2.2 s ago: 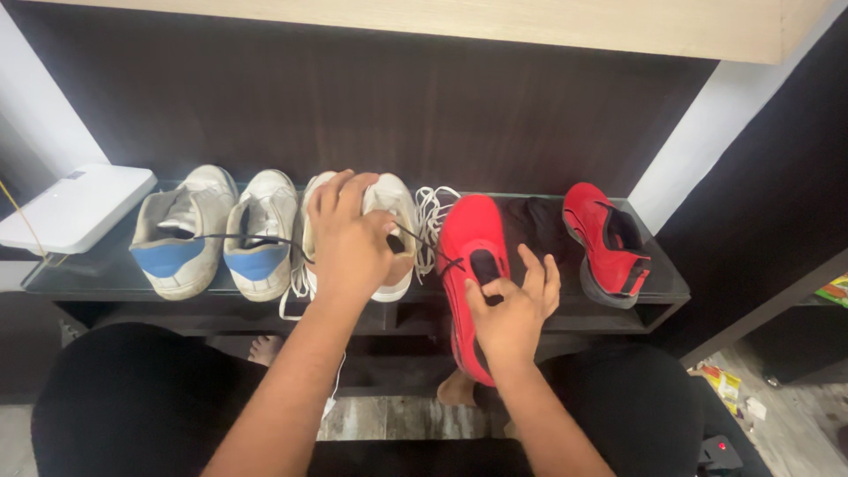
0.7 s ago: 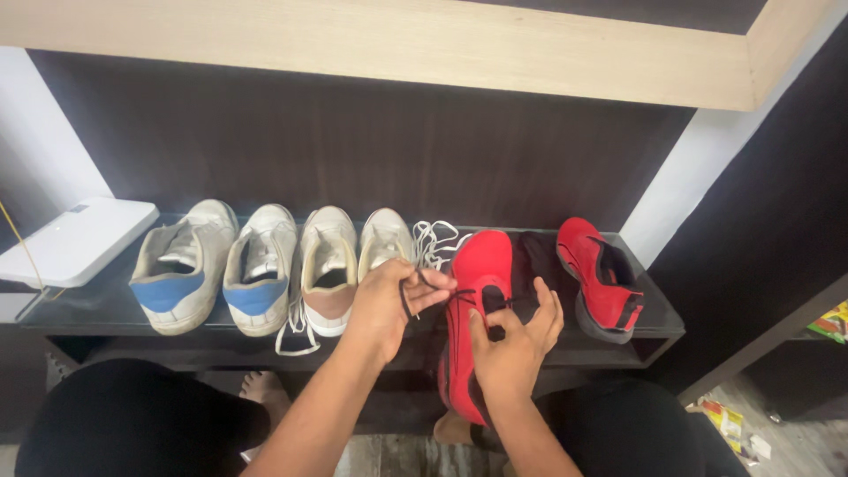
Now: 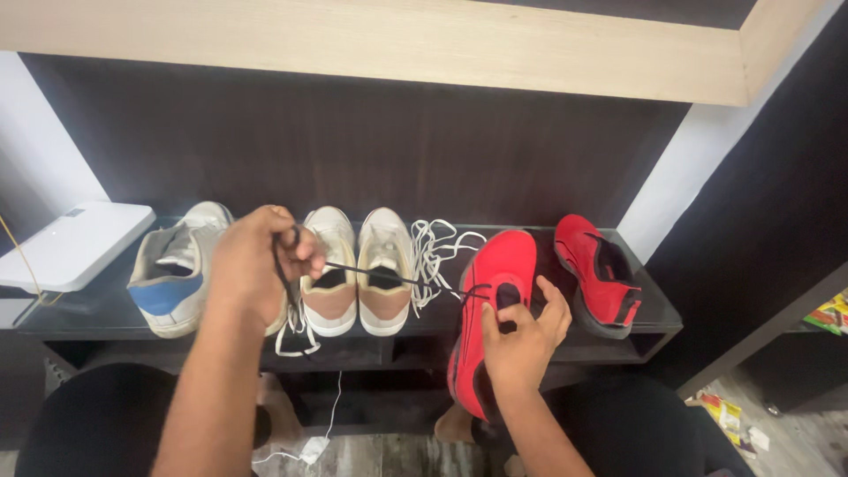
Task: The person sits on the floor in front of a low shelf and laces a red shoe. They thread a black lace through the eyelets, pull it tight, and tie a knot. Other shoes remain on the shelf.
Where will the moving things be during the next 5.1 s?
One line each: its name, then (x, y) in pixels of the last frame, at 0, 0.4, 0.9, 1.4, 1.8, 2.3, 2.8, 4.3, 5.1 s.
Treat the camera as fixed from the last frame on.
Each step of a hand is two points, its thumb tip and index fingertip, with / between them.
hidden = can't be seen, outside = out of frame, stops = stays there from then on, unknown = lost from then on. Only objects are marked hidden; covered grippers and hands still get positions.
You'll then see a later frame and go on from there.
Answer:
red shoe: (490, 313) (491, 306) (490, 309) (488, 314) (488, 315) (489, 313) (489, 317) (486, 315) (468, 307)
black shoelace: (360, 270) (334, 268) (379, 328) (461, 313) (461, 314) (466, 323) (461, 315) (439, 296) (371, 272)
left hand: (281, 219)/(287, 232) (219, 210)/(222, 219) (321, 320)/(320, 326) (428, 318)/(433, 310) (448, 326)/(451, 308) (466, 336)/(460, 344) (454, 330)/(452, 312) (416, 288)/(409, 300) (308, 235)/(302, 242)
right hand: (485, 308)/(500, 323) (484, 308)/(500, 321) (489, 307)/(502, 317) (484, 314)/(500, 323) (483, 317)/(499, 326) (482, 316)/(499, 324) (482, 317)/(499, 327) (482, 315)/(497, 324) (467, 319)/(482, 330)

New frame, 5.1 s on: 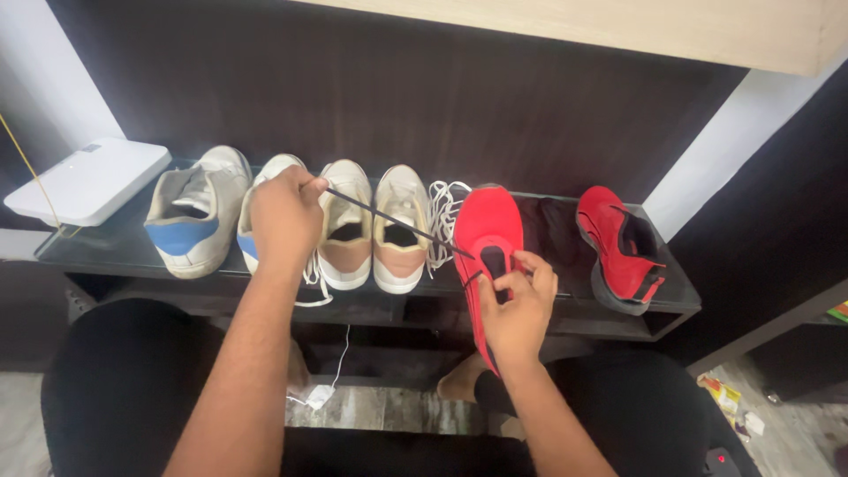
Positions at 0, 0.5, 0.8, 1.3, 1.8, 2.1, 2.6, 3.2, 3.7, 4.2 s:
red shoe: (486, 268) (485, 274) (486, 273) (489, 272) (494, 285) (493, 292) (493, 299) (495, 303) (491, 300) (490, 296)
black shoelace: (395, 220) (391, 237) (391, 237) (391, 237) (391, 237) (391, 237) (405, 244) (425, 247) stops
left hand: (326, 181)/(319, 188) (476, 271)/(456, 269) (504, 325)/(479, 288) (476, 304)/(478, 280) (468, 280)/(465, 284) (479, 290)/(479, 277) (471, 290)/(474, 282) (477, 307)/(479, 291) (465, 283)/(464, 283) (475, 299)/(476, 286)
right hand: (483, 280)/(499, 292) (506, 282)/(505, 273) (513, 282)/(509, 271) (491, 283)/(499, 267) (521, 285)/(520, 280) (504, 292)/(512, 281) (514, 294)/(514, 294) (494, 295)/(497, 298) (521, 308)/(518, 315) (491, 292)/(499, 278)

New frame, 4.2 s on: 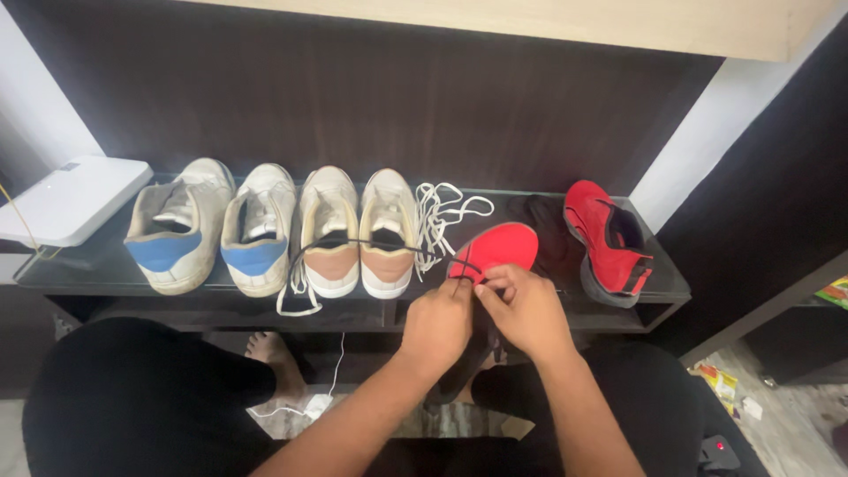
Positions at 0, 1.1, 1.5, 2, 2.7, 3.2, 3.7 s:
red shoe: (480, 294) (476, 282) (475, 290) (477, 290) (477, 290) (476, 291) (460, 279)
black shoelace: (413, 250) (421, 245) (419, 249) (425, 249) (423, 248) (427, 248) (394, 243)
left hand: (465, 297)/(465, 285) (452, 276)/(445, 283) (459, 287)/(456, 290) (455, 276)/(447, 285) (466, 287)/(457, 295) (451, 272)/(442, 283) (436, 265)/(429, 278)
right hand: (481, 290)/(488, 275) (540, 264)/(541, 263) (475, 283)/(477, 264) (588, 273)/(585, 266) (480, 288)/(489, 278) (564, 284)/(560, 282) (534, 276)/(534, 278)

